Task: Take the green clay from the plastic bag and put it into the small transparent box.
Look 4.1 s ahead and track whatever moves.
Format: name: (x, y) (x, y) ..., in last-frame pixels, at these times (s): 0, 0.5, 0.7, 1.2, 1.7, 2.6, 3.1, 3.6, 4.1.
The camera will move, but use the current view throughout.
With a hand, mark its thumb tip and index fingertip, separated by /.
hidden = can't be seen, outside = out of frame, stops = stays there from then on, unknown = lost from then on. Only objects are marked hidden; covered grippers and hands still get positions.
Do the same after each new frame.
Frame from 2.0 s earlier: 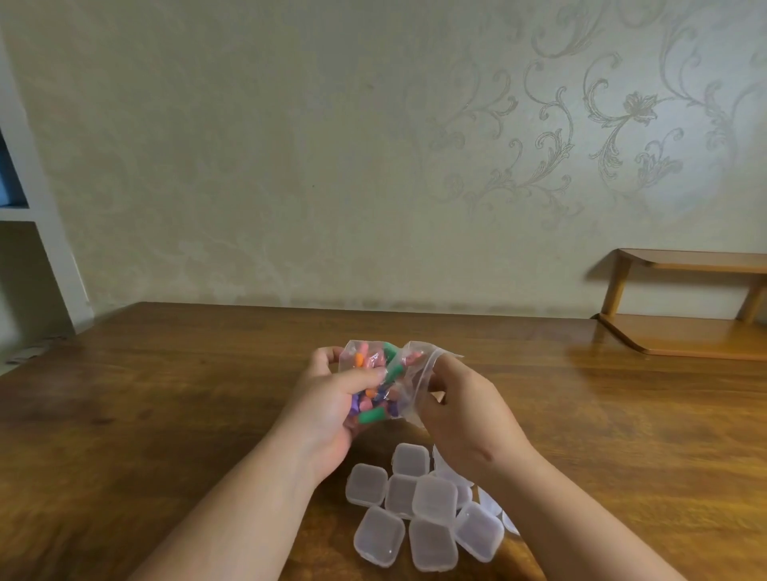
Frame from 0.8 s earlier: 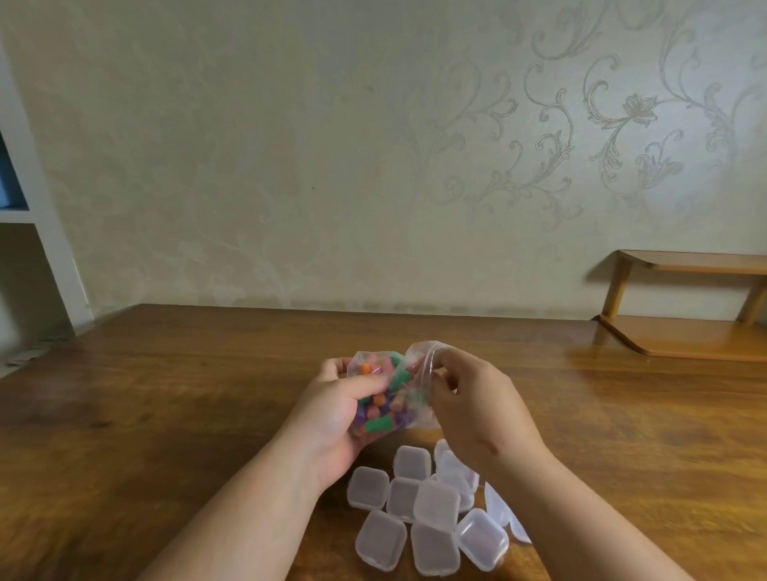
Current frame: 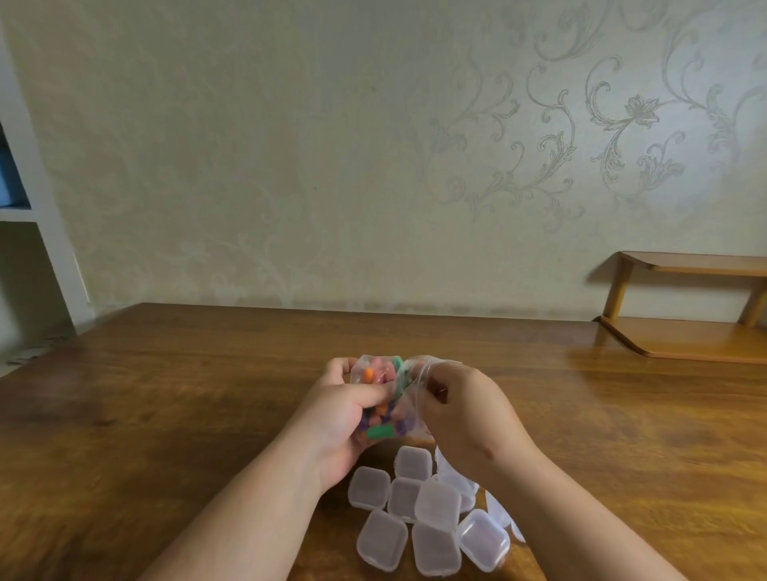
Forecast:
clear plastic bag of colored clay: (391, 399) (391, 398) (391, 399) (383, 383) (360, 392) (303, 395) stops
pair of green clay pieces: hidden hidden hidden (440, 370) (435, 373) (430, 382) (429, 384) (431, 386) (437, 381)
left hand: (399, 390)/(379, 353) (396, 390)/(381, 353) (393, 386)/(378, 353) (367, 359)/(355, 351) (334, 357)/(315, 353) (411, 374)/(426, 358) (410, 374)/(413, 361) (416, 374)/(426, 361) (409, 408)/(430, 401)
right hand: (421, 389)/(415, 396) (420, 385)/(415, 385) (420, 384)/(415, 383) (425, 364)/(427, 359) (441, 365)/(436, 352) (424, 385)/(434, 374) (434, 398)/(433, 373) (434, 387)/(429, 377) (441, 374)/(439, 368)

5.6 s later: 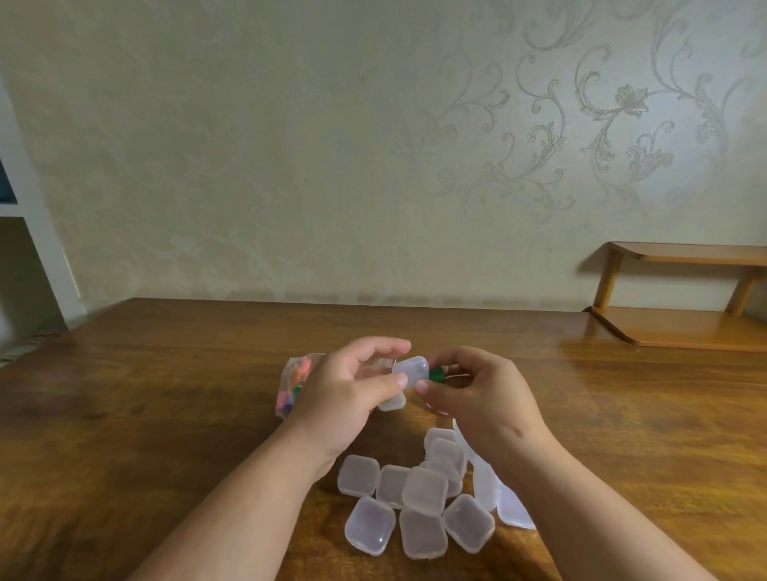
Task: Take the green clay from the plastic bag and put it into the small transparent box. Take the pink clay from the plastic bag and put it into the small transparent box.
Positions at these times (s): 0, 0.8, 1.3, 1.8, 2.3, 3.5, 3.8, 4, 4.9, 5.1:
clear plastic bag of colored clay: (296, 383) (296, 383) (296, 383) (296, 383) (296, 383) (296, 383) (296, 383) (296, 383) (296, 383) (358, 378)
pair of green clay pieces: (437, 375) (423, 386) (416, 385) (435, 366) (414, 370) (418, 369) (418, 368) (419, 369) (493, 413) (491, 414)
small transparent box: (411, 370) (404, 363) (402, 360) (399, 365) (400, 368) (404, 365) (419, 363) (419, 366) (493, 412) (491, 413)
left hand: (405, 372)/(414, 337) (407, 373)/(411, 342) (379, 336)/(385, 322) (406, 380)/(403, 335) (410, 379)/(405, 334) (420, 386)/(400, 325) (404, 367)/(421, 346) (411, 375)/(417, 341) (381, 376)/(384, 362) (362, 367)/(371, 361)
right hand: (410, 379)/(418, 361) (419, 352)/(411, 369) (419, 362)/(408, 367) (444, 360)/(434, 349) (422, 367)/(417, 357) (428, 356)/(438, 346) (429, 354)/(431, 353) (442, 336)/(423, 348) (494, 392)/(497, 385) (473, 364)/(469, 353)

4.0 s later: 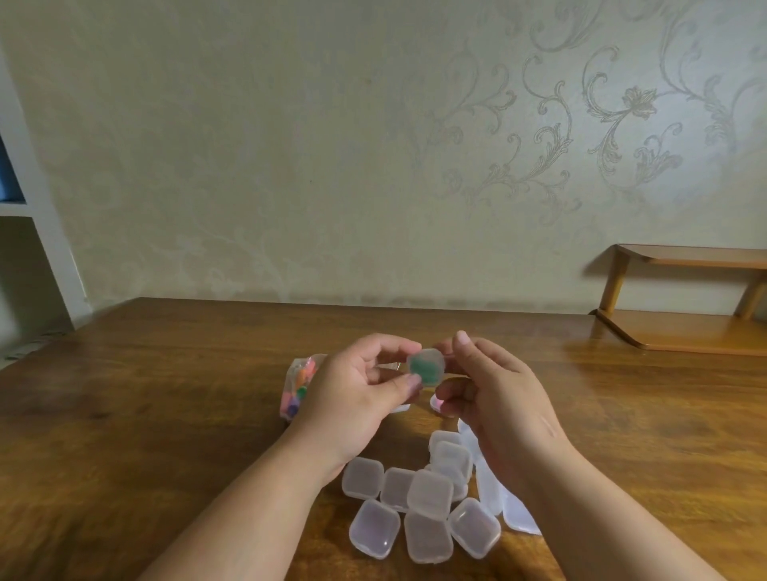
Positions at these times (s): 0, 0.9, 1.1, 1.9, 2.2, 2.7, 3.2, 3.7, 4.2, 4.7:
clear plastic bag of colored clay: (300, 383) (300, 383) (367, 379) (371, 402) (372, 402) (357, 394) (357, 397) (356, 387) (301, 393) (301, 393)
pair of green clay pieces: (425, 371) (499, 416) (497, 417) (497, 417) (497, 417) (497, 417) (497, 417) hidden hidden hidden
small transparent box: (425, 368) (499, 415) (497, 416) (497, 416) (497, 416) (497, 416) (497, 416) hidden hidden hidden
pair of pink clay pieces: hidden hidden hidden hidden hidden hidden hidden (397, 376) (428, 391) (419, 372)
left hand: (416, 377)/(422, 343) (386, 378)/(389, 364) (367, 369)/(375, 362) (342, 385)/(340, 350) (340, 382)/(344, 345) (340, 383)/(341, 346) (335, 381)/(339, 348) (320, 377)/(315, 346) (422, 380)/(444, 354) (399, 367)/(409, 353)
right hand: (447, 338)/(429, 350) (500, 395)/(502, 388) (479, 367)/(474, 356) (397, 400)/(386, 401) (401, 417)/(385, 404) (366, 425)/(379, 398) (356, 423)/(380, 396) (402, 378)/(390, 379) (432, 388)/(421, 406) (429, 380)/(429, 370)

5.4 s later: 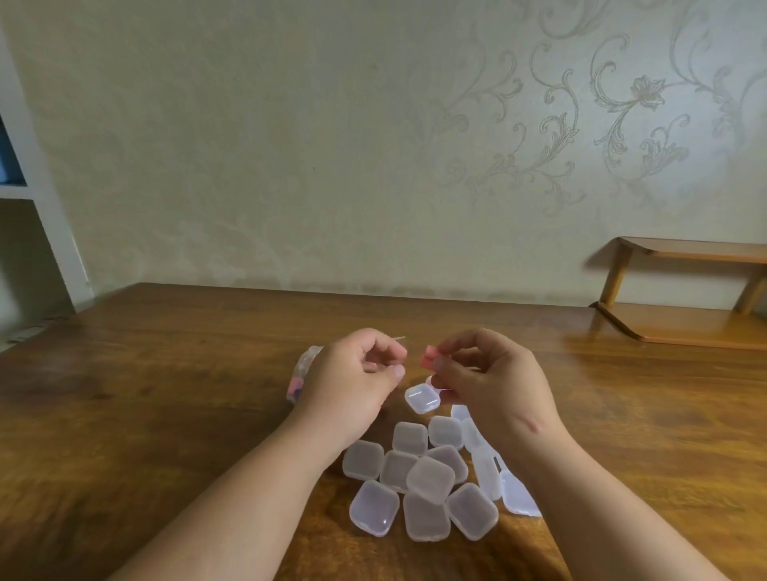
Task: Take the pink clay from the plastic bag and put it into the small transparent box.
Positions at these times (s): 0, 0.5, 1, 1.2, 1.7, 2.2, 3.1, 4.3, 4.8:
pair of pink clay pieces: (429, 357) (448, 357) (434, 387) hidden hidden hidden hidden (428, 377) (431, 383)
small transparent box: (410, 438) (415, 394) (411, 360) (412, 358) (415, 363) (408, 355) (421, 363) (412, 354) (402, 350)
left hand: (396, 363)/(407, 350) (412, 386)/(416, 368) (408, 379)/(418, 340) (412, 381)/(412, 327) (421, 378)/(425, 343) (413, 374)/(404, 324) (430, 377)/(422, 333) (421, 375)/(413, 341) (381, 334)/(396, 293)
right hand: (426, 356)/(433, 352) (444, 351)/(448, 349) (429, 344)/(420, 374) (419, 361)/(417, 366) (430, 357)/(420, 364) (421, 360)/(411, 372) (436, 373)/(425, 389) (429, 357)/(418, 374) (432, 362)/(424, 365)

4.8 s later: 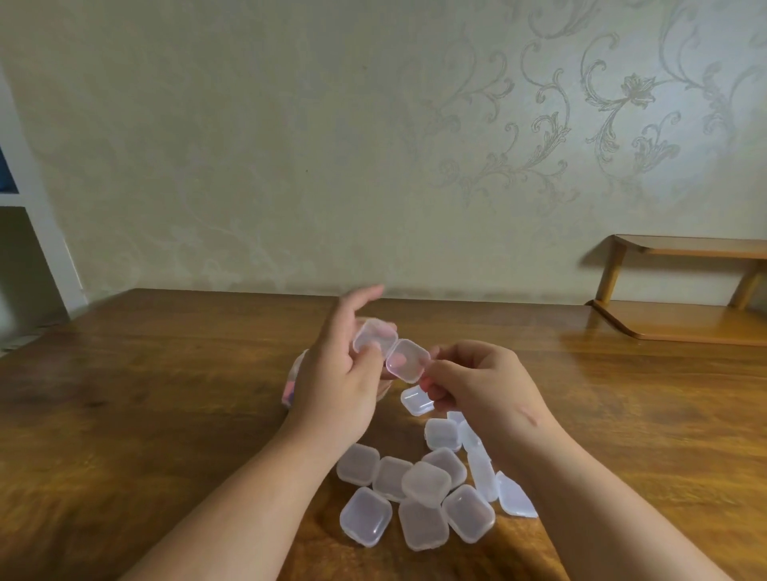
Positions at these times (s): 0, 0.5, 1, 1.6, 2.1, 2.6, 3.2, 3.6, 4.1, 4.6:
clear plastic bag of colored clay: (295, 379) (295, 379) (295, 379) (295, 379) (295, 379) (295, 379) (295, 379) (295, 379) (372, 390) (366, 386)
pair of pink clay pieces: (425, 385) (431, 346) (408, 356) (414, 361) (427, 360) (460, 344) (466, 372) stops
small transparent box: (395, 352) (394, 359) (392, 357) (399, 358) (419, 355) (460, 341) (466, 371) stops
left hand: (375, 336)/(389, 295) (405, 375)/(398, 331) (417, 369)/(402, 335) (416, 378)/(403, 324) (427, 357)/(427, 322) (385, 351)/(394, 324) (366, 357)/(375, 338) (353, 325)/(365, 320) (340, 361)/(366, 333) (345, 382)/(364, 340)
right hand: (426, 363)/(418, 367) (436, 344)/(435, 339) (416, 351)/(411, 346) (417, 355)/(431, 343) (435, 336)/(422, 354) (468, 323)/(467, 330) (477, 330)/(474, 337) (417, 382)/(382, 376) (405, 410)/(388, 387) (382, 398)/(380, 370)

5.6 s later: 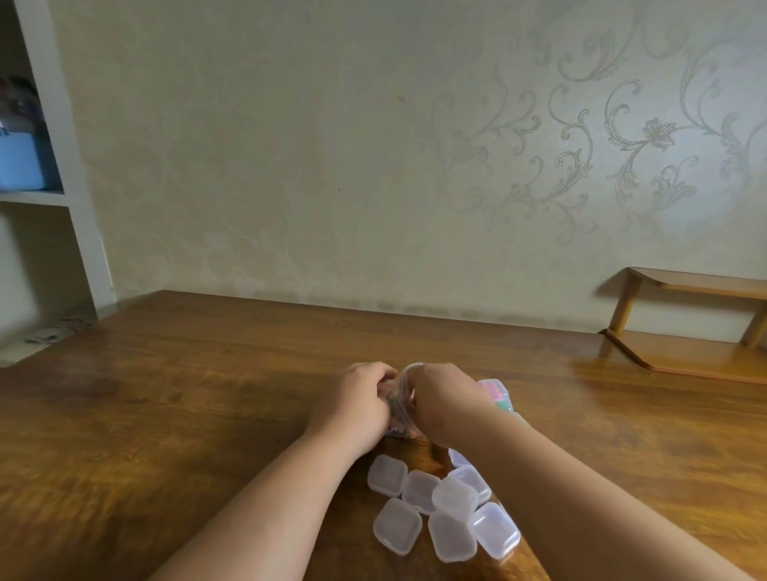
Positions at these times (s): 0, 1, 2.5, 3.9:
clear plastic bag of colored clay: (399, 403) (403, 400) (417, 409) (417, 409)
pair of pink clay pieces: hidden (425, 383) (439, 383) (441, 377)
left hand: (381, 388)/(396, 359) (380, 403)/(382, 359) (432, 367)/(443, 359) (432, 376)/(435, 371)
right hand: (406, 415)/(415, 400) (433, 377)/(413, 372) (443, 383)/(458, 378) (450, 377)/(449, 373)

